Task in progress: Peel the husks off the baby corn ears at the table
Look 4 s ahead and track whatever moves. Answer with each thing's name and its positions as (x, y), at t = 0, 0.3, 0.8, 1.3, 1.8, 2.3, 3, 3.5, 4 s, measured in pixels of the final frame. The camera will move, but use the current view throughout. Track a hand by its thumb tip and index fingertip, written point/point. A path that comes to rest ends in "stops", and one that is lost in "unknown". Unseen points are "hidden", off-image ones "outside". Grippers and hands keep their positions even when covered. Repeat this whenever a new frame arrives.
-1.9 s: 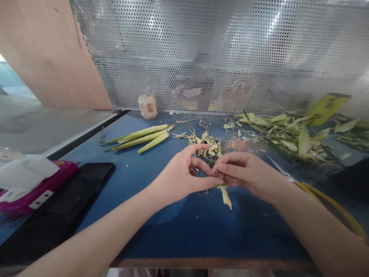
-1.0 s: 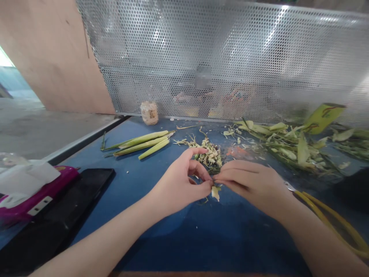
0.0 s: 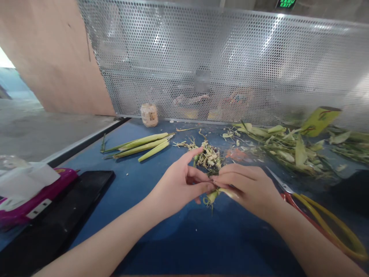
small pale green corn piece with husk: (213, 192) (214, 193) (212, 187) (207, 182) (206, 180) (207, 180) (215, 189) (214, 189) (204, 178)
left hand: (217, 186)/(203, 149) (215, 186)/(203, 148) (212, 175)/(204, 145) (202, 172)/(197, 150) (198, 173)/(194, 156) (200, 170)/(194, 153) (212, 181)/(209, 167) (212, 186)/(210, 175) (202, 162)/(194, 144)
right hand: (219, 184)/(216, 185) (219, 183)/(217, 187) (220, 178)/(215, 178) (217, 176)/(214, 180) (216, 177)/(216, 182) (219, 172)/(224, 177) (213, 176)/(219, 182) (215, 177)/(222, 183) (210, 171)/(212, 175)

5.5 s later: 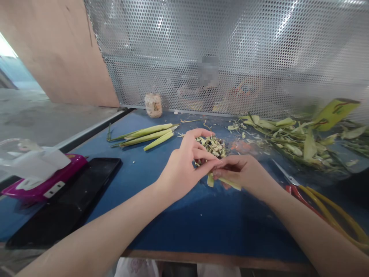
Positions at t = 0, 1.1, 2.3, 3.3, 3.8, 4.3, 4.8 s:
small pale green corn piece with husk: (214, 175) (216, 167) (215, 167) (218, 172) stops
left hand: (219, 161)/(214, 135) (214, 169)/(220, 136) (211, 160)/(212, 143) (219, 167)/(211, 140) (217, 164)/(213, 142) (217, 166)/(212, 141) (218, 168)/(213, 140)
right hand: (212, 174)/(212, 173) (217, 165)/(217, 165) (226, 162)/(221, 163) (226, 164)/(220, 160) stops

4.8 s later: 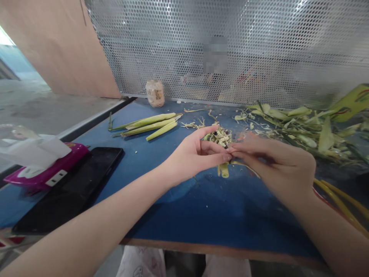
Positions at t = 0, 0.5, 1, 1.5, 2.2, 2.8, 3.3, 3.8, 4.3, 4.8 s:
small pale green corn piece with husk: (226, 164) (225, 164) (224, 163) (224, 165) (221, 166) (217, 171) (218, 172) (220, 172) (225, 175) (225, 175)
left hand: (227, 158)/(220, 128) (226, 160)/(219, 129) (223, 152)/(217, 127) (228, 160)/(221, 129) (225, 160)/(218, 130) (224, 162)/(221, 133) (225, 162)/(222, 138) (224, 162)/(222, 143) (233, 166)/(235, 155) (236, 166)/(231, 145)
right hand: (237, 154)/(233, 149) (236, 154)/(231, 151) (237, 153)/(232, 149) (238, 154)/(231, 150) (236, 156)/(229, 152) (234, 158)/(229, 155) (239, 161)/(231, 161) (239, 157)/(235, 156) (240, 162)/(237, 157) (239, 166)/(231, 158)

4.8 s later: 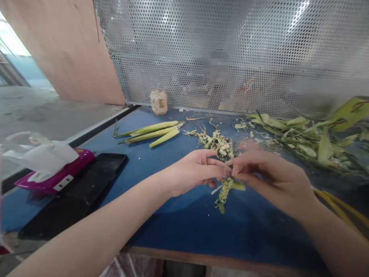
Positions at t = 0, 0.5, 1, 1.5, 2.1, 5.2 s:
small pale green corn piece with husk: (227, 183) (226, 180) (227, 181) (228, 182) (234, 184) (220, 163)
left hand: (238, 174)/(232, 154) (229, 171)/(211, 139) (228, 174)/(209, 136) (231, 171)/(217, 136) (234, 173)/(217, 120) (211, 152)/(203, 123)
right hand: (240, 174)/(232, 166) (238, 170)/(231, 168) (238, 171)/(228, 168) (241, 171)/(235, 170) (244, 168)/(239, 170) unknown

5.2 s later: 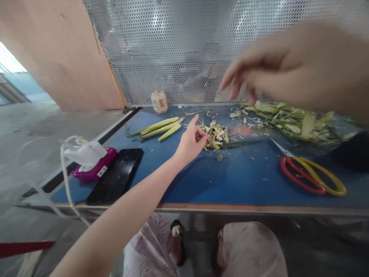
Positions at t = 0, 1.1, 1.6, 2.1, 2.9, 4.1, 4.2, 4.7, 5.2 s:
small pale green corn piece with husk: (216, 145) (217, 137) (211, 131) (212, 138) (214, 133) hidden hidden hidden hidden
scissors with red and yellow handles: (289, 155) (289, 155) (289, 155) (289, 155) (289, 155) (289, 155) (289, 155) (288, 154) (273, 160)
left hand: (207, 137)/(199, 116) (209, 129)/(204, 120) (196, 124)/(191, 114) (209, 135)/(208, 116) (207, 134)/(215, 111) (206, 132)/(215, 116) (205, 132)/(215, 115) (208, 135)/(218, 118) (207, 135)/(217, 119)

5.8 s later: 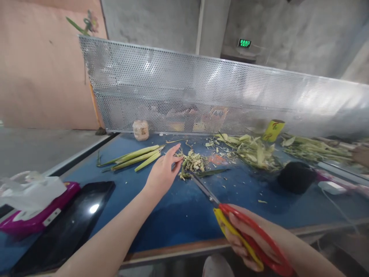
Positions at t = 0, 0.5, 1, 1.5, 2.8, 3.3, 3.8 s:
scissors with red and yellow handles: (216, 203) (206, 189) (202, 187) (205, 191) (240, 184) stops
left hand: (179, 162)/(180, 146) (182, 164)/(182, 147) (184, 166)/(188, 160) (187, 169)/(193, 163) (182, 165)/(187, 152) (184, 166)/(189, 153) (186, 167)/(187, 154)
right hand: (226, 210)/(225, 223) (210, 193)/(212, 210) (204, 191)/(209, 208) (205, 192)/(209, 217) (221, 172)/(218, 172) (223, 165)/(220, 166) (246, 146)/(245, 148)

